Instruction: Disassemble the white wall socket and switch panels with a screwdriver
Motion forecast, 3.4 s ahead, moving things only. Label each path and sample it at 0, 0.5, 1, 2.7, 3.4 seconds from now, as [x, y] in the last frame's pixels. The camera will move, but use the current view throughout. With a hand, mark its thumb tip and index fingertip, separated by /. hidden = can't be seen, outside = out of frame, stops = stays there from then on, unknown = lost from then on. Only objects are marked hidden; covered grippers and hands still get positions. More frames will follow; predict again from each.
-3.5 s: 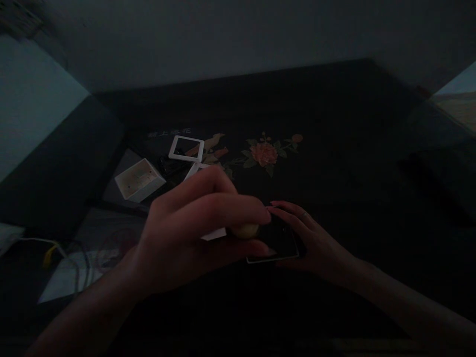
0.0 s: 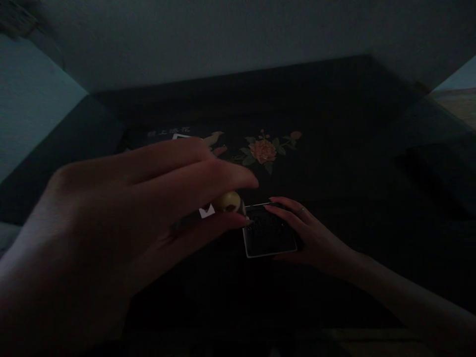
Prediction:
yellow and black screwdriver: [232, 204] [239, 207] [246, 210] hidden [246, 208]

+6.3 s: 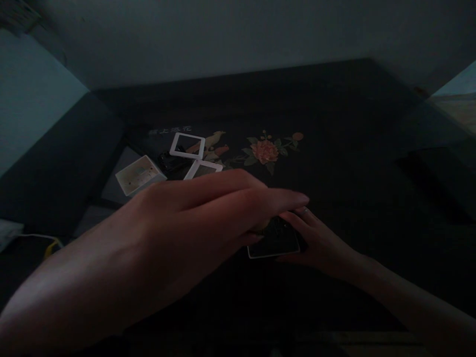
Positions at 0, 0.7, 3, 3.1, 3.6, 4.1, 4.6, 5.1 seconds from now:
yellow and black screwdriver: hidden [258, 206] [108, 167] [111, 186] [141, 201] [147, 201] [144, 199] [144, 199]
black switch module: [274, 239] [274, 239] [274, 239] [274, 239] [274, 239] [272, 230] [264, 231] [267, 231]
right hand: [275, 253]/[269, 210] [276, 252]/[267, 210] [275, 257]/[268, 209] [275, 258]/[268, 209] [275, 249]/[264, 210] [275, 247]/[259, 207] [273, 244]/[265, 213] [273, 244]/[264, 216]

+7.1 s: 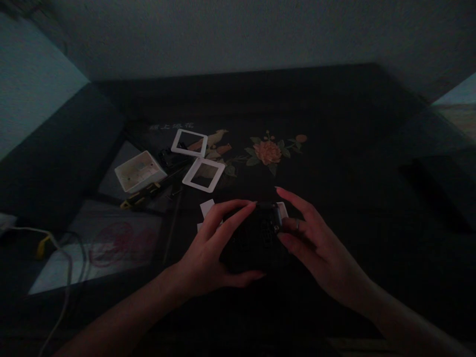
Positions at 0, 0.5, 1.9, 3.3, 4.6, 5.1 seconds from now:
black switch module: [254, 239] [255, 240] [259, 245] [274, 229] [275, 232] [231, 274]
left hand: [263, 272]/[256, 206] [263, 268]/[257, 207] [269, 287]/[260, 213] [247, 232]/[240, 222] [237, 214]/[227, 232] [203, 241]/[207, 257]
right hand: [280, 233]/[274, 192] [281, 235]/[269, 225] [269, 238]/[259, 225] [278, 227]/[279, 218] [284, 228]/[283, 215] [252, 278]/[234, 272]

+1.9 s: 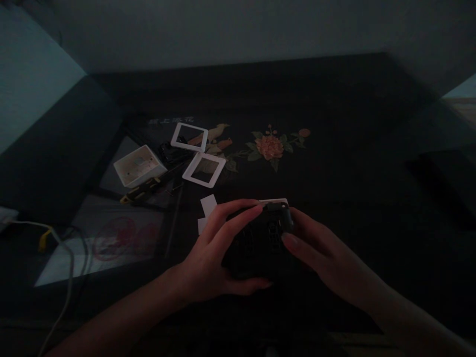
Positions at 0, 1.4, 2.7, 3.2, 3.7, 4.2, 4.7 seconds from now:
black switch module: [260, 241] [275, 225] [279, 233] [226, 284] [229, 289] [217, 269] [225, 260]
small metal screw: hidden [246, 223] hidden hidden [218, 269] hidden hidden
left hand: [270, 283]/[262, 208] [248, 227]/[241, 217] [238, 210]/[228, 228] [203, 237]/[207, 252] [213, 271]/[208, 284] [204, 248]/[195, 264] [209, 240]/[209, 246]
right hand: [271, 234]/[260, 220] [280, 223]/[281, 214] [286, 224]/[286, 211] [253, 274]/[235, 268] [244, 287]/[235, 264] [277, 256]/[260, 244] [282, 256]/[264, 252]

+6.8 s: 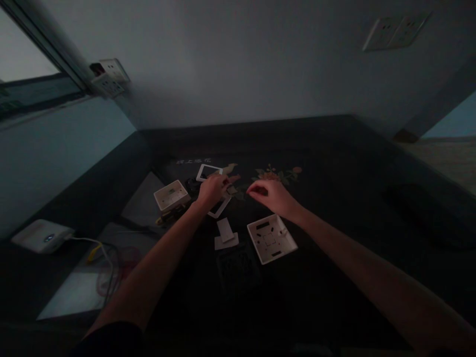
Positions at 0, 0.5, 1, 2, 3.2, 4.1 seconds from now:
white switch back box: [271, 238] [271, 238] [271, 235] [170, 238] [171, 230] [171, 230]
white rocker cover: [225, 230] [225, 230] [225, 230] [225, 230] [246, 215] [281, 256]
right hand: [246, 195]/[246, 192] [254, 305]/[237, 258] [289, 246]/[276, 235] [206, 230]/[199, 223] [245, 218]/[240, 205] [282, 257]/[277, 240]

